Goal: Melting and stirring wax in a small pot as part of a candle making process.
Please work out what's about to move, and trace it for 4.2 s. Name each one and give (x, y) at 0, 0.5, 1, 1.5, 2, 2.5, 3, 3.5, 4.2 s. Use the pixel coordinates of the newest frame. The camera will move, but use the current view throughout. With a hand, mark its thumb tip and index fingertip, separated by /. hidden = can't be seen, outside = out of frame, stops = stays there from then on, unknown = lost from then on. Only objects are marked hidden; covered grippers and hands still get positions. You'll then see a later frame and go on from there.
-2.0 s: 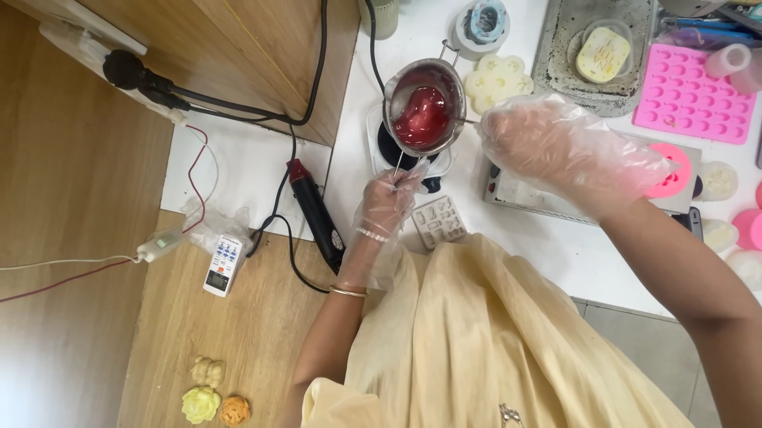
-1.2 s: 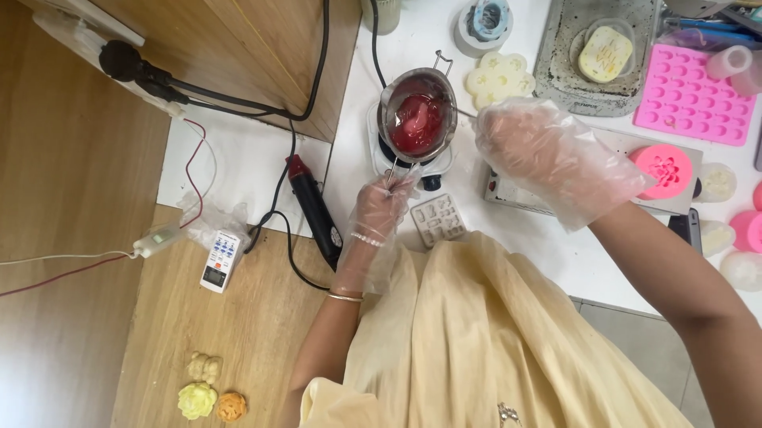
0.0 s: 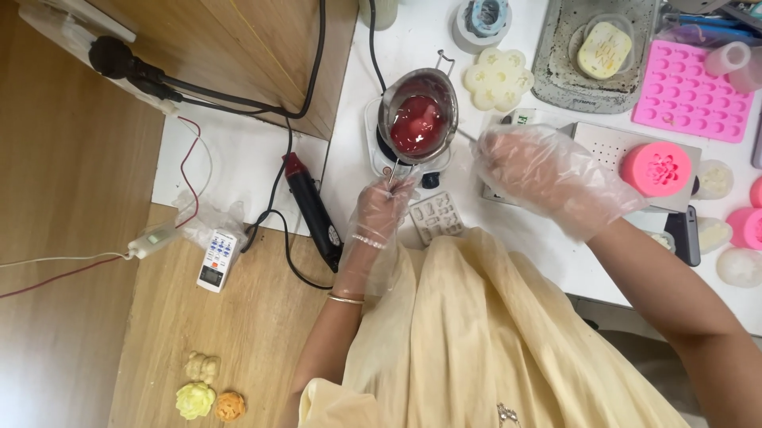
thin gold stirring spoon: (460, 132) (461, 117) (457, 135) (458, 130) (450, 147) (456, 104) (450, 131) (452, 122) (449, 144)
right hand: (477, 157)/(485, 157) (482, 158)/(488, 158) (489, 166)/(480, 169) (486, 160)/(497, 165) (467, 173)/(472, 170) (489, 143)/(494, 137) (474, 169)/(469, 164) (487, 159)/(492, 147) (481, 167)/(483, 178)

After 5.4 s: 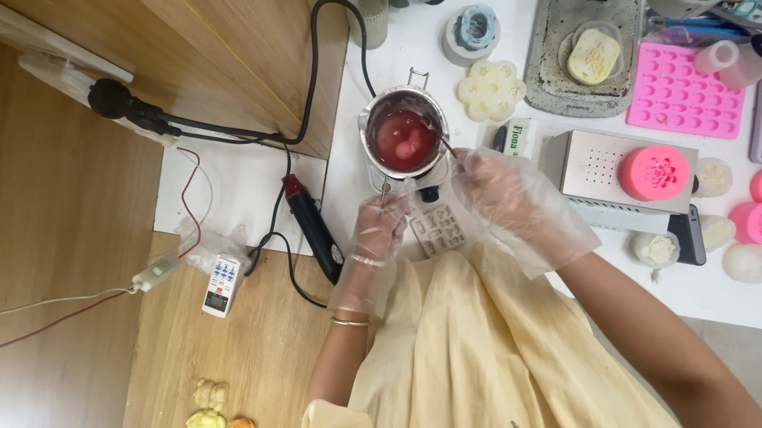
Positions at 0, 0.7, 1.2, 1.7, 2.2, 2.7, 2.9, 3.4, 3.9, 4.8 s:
small steel melting pot with wire handle: (405, 133) (406, 136) (415, 141) (418, 143) (412, 138) stops
thin gold stirring spoon: (442, 139) (446, 123) (425, 105) (419, 102) (442, 120) (441, 129) (433, 155) (452, 136) (422, 157) (441, 140)
left hand: (406, 198)/(404, 206) (394, 193)/(389, 213) (386, 193)/(381, 206) (387, 196)/(381, 206) (393, 197)/(386, 214) (404, 204)/(401, 215) stops
right hand: (460, 177)/(460, 170) (479, 131)/(492, 121) (457, 105)/(489, 78) (468, 87)/(482, 75) (479, 116)/(499, 113) (470, 139)/(489, 148) (462, 162)/(469, 168) (472, 159)/(476, 168) (449, 170)/(453, 176) (453, 162)/(465, 168)

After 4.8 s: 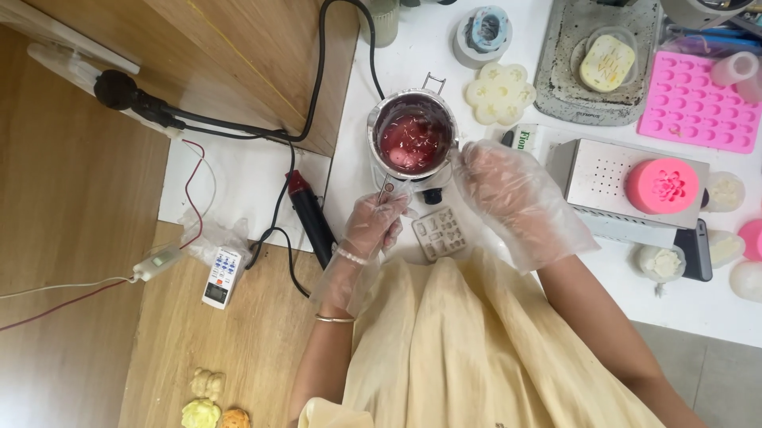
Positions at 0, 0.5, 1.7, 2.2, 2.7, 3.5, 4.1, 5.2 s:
small steel melting pot with wire handle: (412, 134) (413, 135) (418, 136) (417, 136) (417, 136) (422, 130) (426, 124) (425, 117)
thin gold stirring spoon: (445, 138) (417, 160) (428, 151) (448, 147) (440, 137) (454, 139) (459, 150) (473, 138)
right hand: (456, 160)/(468, 166) (455, 192)/(454, 179) (444, 169)/(445, 159) (463, 151)/(485, 163) (459, 138)/(481, 155) (485, 151)/(499, 157) (496, 154)/(511, 151) (501, 163)/(510, 148)

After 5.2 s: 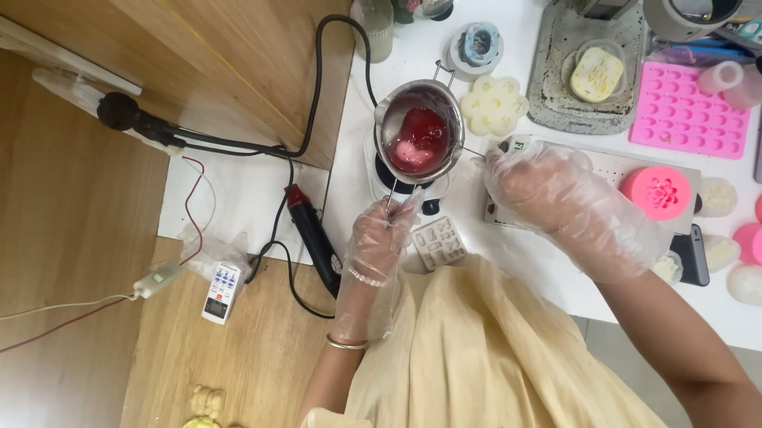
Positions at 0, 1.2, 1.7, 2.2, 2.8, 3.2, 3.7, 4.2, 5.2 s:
small steel melting pot with wire handle: (419, 131) (413, 150) (445, 147) (468, 143) (461, 156) (488, 155) (449, 251) stops
thin gold stirring spoon: (467, 150) (432, 156) (428, 175) stops
left hand: (412, 206)/(410, 218) (409, 214)/(405, 226) (412, 216)/(410, 228) (413, 215)/(412, 227) (415, 218)/(412, 232) (414, 214)/(413, 219) (405, 217)/(399, 218) (305, 285)/(298, 273) (367, 223)/(368, 213)
right hand: (494, 174)/(502, 159) (459, 174)/(464, 173) (694, 146)/(597, 125) outside outside outside outside outside (678, 224)/(653, 224)

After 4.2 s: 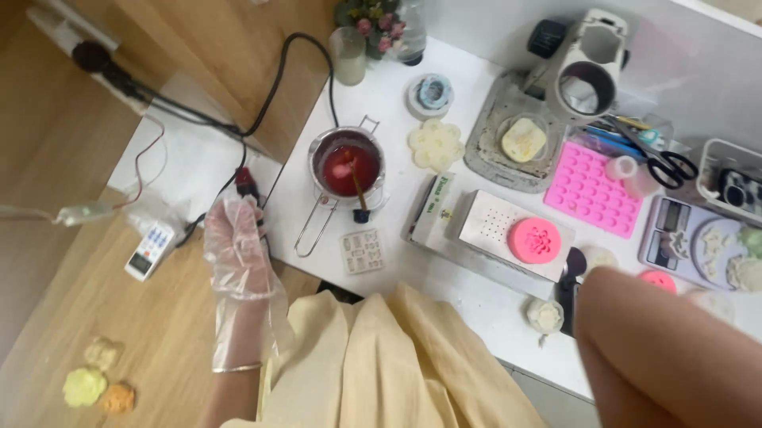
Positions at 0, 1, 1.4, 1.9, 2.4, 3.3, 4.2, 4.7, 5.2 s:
small steel melting pot with wire handle: (346, 164) (346, 164) (341, 148) (332, 138) (329, 138) (333, 141) stops
thin gold stirring spoon: (357, 185) (357, 185) (357, 185) (386, 152) (376, 169) (380, 145) (388, 147) (361, 175) (385, 162)
left hand: (241, 206)/(238, 197) (314, 164)/(320, 159) (346, 203)/(344, 204) (351, 200)/(352, 213) stops
right hand: (606, 145)/(622, 170) (558, 205)/(542, 205) (395, 185)/(411, 195) (386, 166)/(400, 194) (382, 176)/(398, 194) (393, 167)/(400, 186) (398, 180)/(412, 183) (377, 194)/(372, 196) (395, 188)/(404, 193)

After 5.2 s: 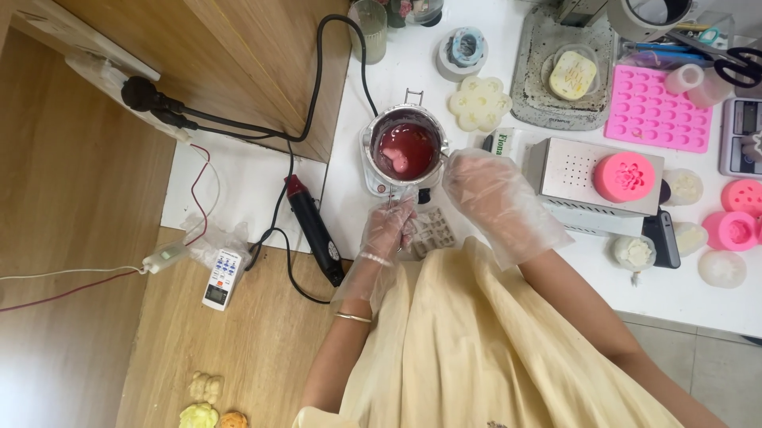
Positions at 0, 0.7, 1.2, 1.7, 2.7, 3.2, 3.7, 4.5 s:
thin gold stirring spoon: (441, 152) (413, 172) (444, 153) (440, 160) (426, 157) (414, 155) (432, 170) (423, 167)
right hand: (458, 176)/(466, 179) (441, 185)/(435, 181) (453, 162)/(470, 175) (463, 178)/(464, 179) (477, 142)/(462, 144) (459, 156)/(461, 150) (459, 167)/(459, 158) (477, 144)/(461, 144)

